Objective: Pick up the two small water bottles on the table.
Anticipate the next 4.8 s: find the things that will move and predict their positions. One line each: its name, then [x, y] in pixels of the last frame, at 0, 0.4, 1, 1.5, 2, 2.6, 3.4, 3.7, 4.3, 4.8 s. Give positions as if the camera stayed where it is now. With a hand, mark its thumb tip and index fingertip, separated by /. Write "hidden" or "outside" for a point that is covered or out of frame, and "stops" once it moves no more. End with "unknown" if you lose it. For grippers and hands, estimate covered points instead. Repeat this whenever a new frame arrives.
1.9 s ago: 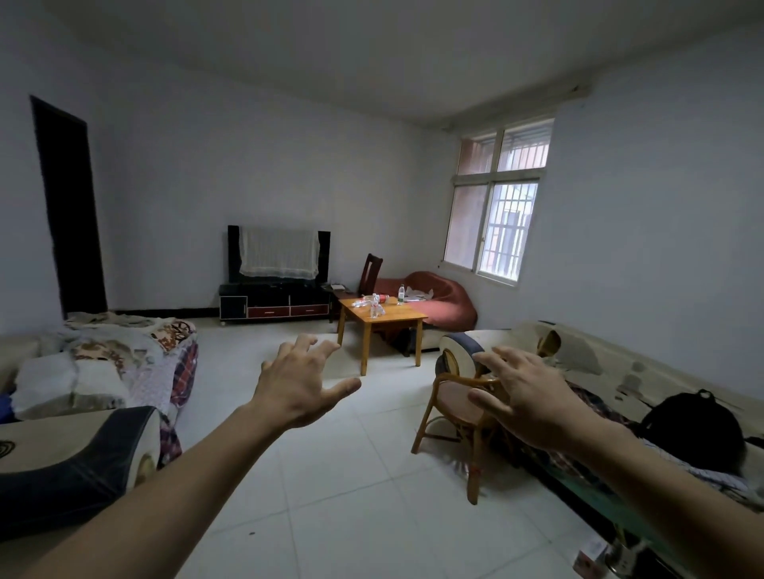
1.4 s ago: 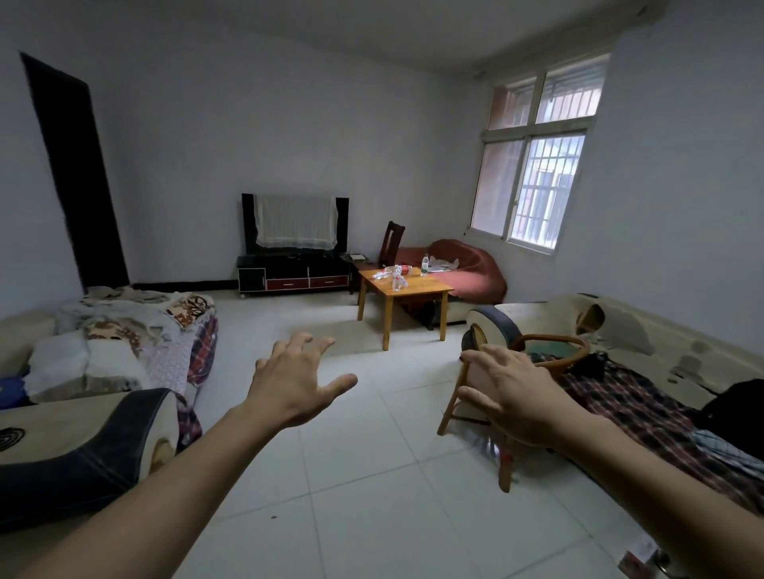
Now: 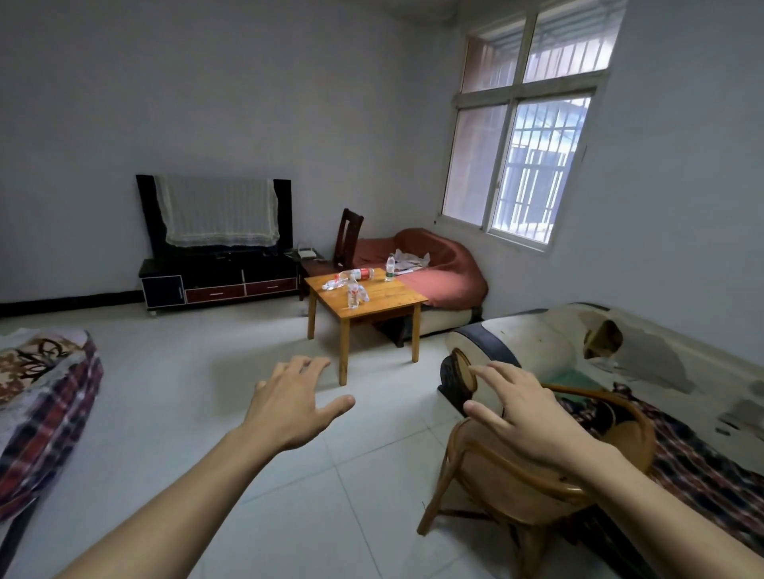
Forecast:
left hand: [351, 394]/[328, 356] [390, 317]/[371, 296] [366, 274]/[356, 264] [367, 265]/[359, 260] [377, 251]/[367, 249] [377, 247]/[370, 244] [363, 255]/[355, 254] [356, 261]/[348, 260] [356, 273]/[345, 273] [358, 283]/[351, 280]
right hand: [465, 399]/[469, 361] [454, 328]/[455, 309] [413, 276]/[416, 265] [401, 259]/[404, 252] [401, 243]/[401, 243] [396, 239]/[398, 240] [382, 246]/[379, 246] [375, 250]/[373, 251] [368, 263]/[364, 264] [369, 277]/[367, 279]

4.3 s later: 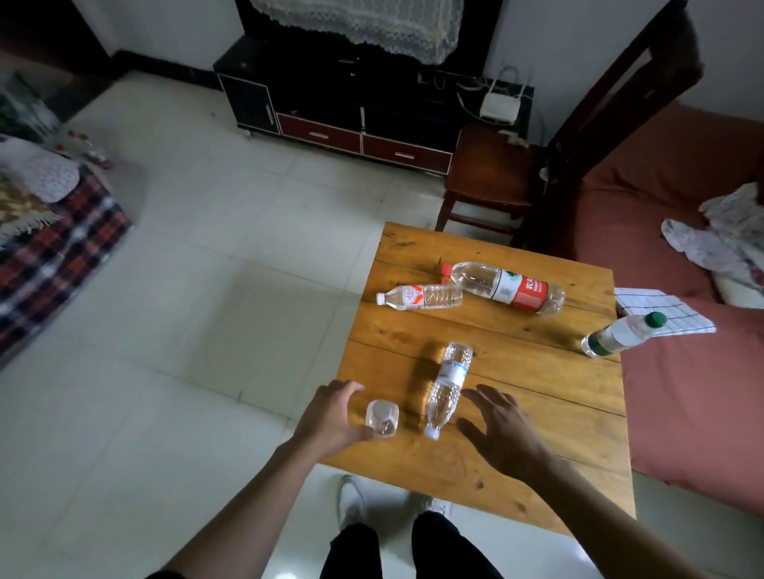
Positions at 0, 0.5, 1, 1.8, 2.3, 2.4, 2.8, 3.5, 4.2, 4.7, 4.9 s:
small water bottle with white cap and red label: [382, 418] [382, 418] [383, 416] [379, 375] [380, 374] [380, 375] [380, 374] [380, 374] [403, 384] stops
left hand: [379, 434]/[364, 386] [386, 442]/[384, 400] [388, 431]/[385, 396] [390, 388]/[377, 355] [390, 387]/[377, 353] [390, 388]/[377, 353] [390, 389]/[377, 354] [392, 386]/[379, 355] [408, 398]/[403, 361] [408, 406]/[396, 370] [412, 401]/[399, 370]
right hand: [456, 419]/[461, 386] [442, 439]/[449, 412] [433, 442]/[445, 417] [420, 452]/[428, 416] [428, 444]/[432, 413] [421, 449]/[425, 412] [436, 440]/[434, 418] [442, 384]/[455, 366] [439, 401]/[452, 368] [436, 401]/[450, 373] [433, 396]/[449, 375]

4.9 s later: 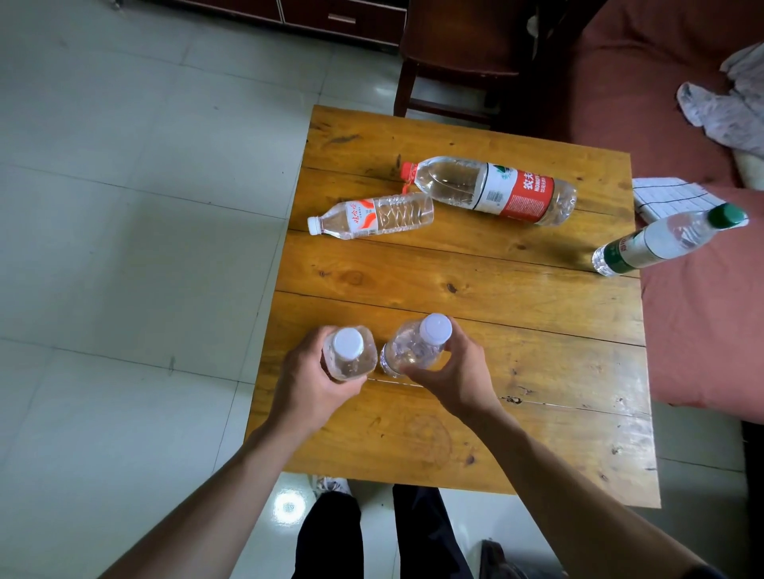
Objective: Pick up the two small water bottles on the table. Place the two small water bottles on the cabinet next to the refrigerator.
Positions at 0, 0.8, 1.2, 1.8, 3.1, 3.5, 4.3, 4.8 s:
small water bottle with white cap and red label: [350, 353] [140, 18] hidden hidden hidden hidden hidden hidden
small water bottle with pale cap and blue label: [414, 345] [482, 80] hidden hidden hidden hidden hidden hidden
left hand: [369, 380]/[344, 337] [283, 186]/outside unknown
right hand: [400, 369]/[422, 333] [455, 134]/outside unknown

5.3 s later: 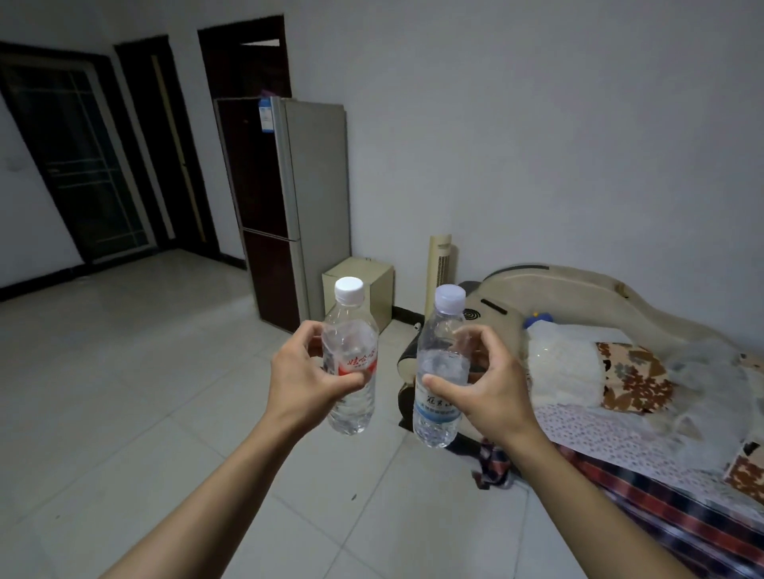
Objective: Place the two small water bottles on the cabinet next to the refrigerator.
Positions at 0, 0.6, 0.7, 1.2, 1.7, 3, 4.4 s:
small water bottle with white cap and red label: [351, 357] [328, 266] [321, 258] [302, 235] [318, 209] [334, 197] [350, 204]
small water bottle with pale cap and blue label: [443, 368] [383, 266] [370, 256] [338, 229] [349, 206] [359, 193] [372, 201]
left hand: [369, 377]/[342, 338] [342, 273]/[323, 254] [333, 263]/[315, 246] [309, 240]/[297, 226] [323, 214]/[315, 201] [337, 201]/[333, 193] [354, 208]/[348, 201]
right hand: [425, 381]/[452, 339] [372, 275]/[388, 248] [360, 263]/[376, 239] [327, 233]/[344, 218] [341, 208]/[354, 198] [354, 195]/[363, 188] [369, 204]/[374, 198]

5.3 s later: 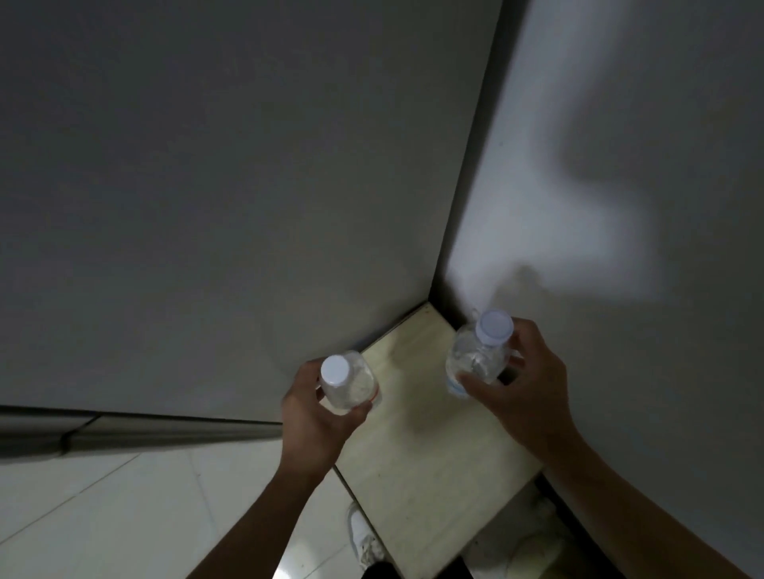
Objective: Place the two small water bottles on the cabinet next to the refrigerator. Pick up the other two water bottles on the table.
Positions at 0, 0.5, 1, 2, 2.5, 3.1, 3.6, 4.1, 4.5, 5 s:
small water bottle with white cap and red label: [347, 381] [364, 368] [358, 366] [359, 364] [363, 371] [363, 371] [363, 371] [363, 371] hidden hidden
small water bottle with pale cap and blue label: [479, 355] [456, 366] [454, 355] [431, 329] [428, 327] [433, 340] [433, 340] [433, 340] [433, 340] hidden
left hand: [373, 406]/[339, 365] [382, 389]/[355, 355] [377, 390]/[348, 354] [368, 394]/[343, 360] [358, 389]/[338, 354] [377, 291]/[342, 232] [493, 225]/[439, 141] outside unknown
right hand: [457, 377]/[486, 332] [440, 385]/[462, 343] [436, 374]/[459, 334] [421, 346]/[438, 313] [430, 336]/[440, 303] [505, 202]/[510, 174] outside/[763, 58] unknown

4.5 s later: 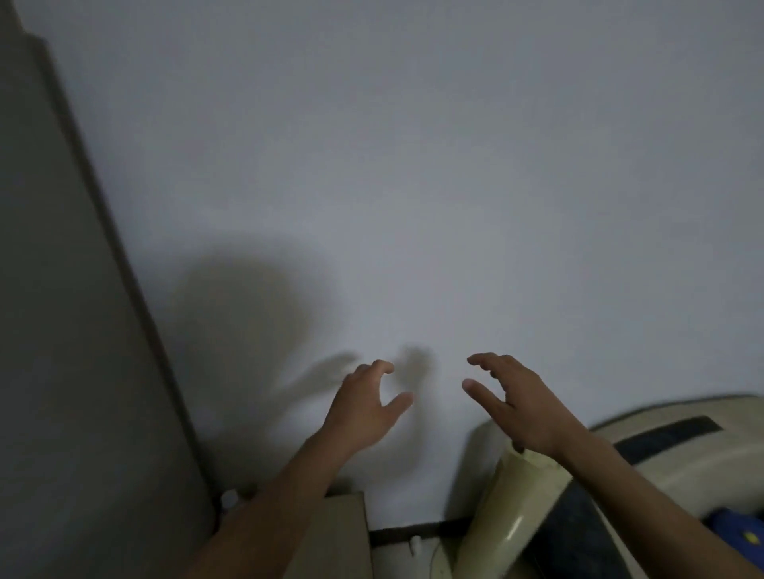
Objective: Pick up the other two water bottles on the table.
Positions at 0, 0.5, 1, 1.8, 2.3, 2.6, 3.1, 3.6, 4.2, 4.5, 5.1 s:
left hand: [411, 392]/[394, 367] [725, 526]/[683, 469] outside unknown
right hand: [467, 382]/[466, 359] outside unknown

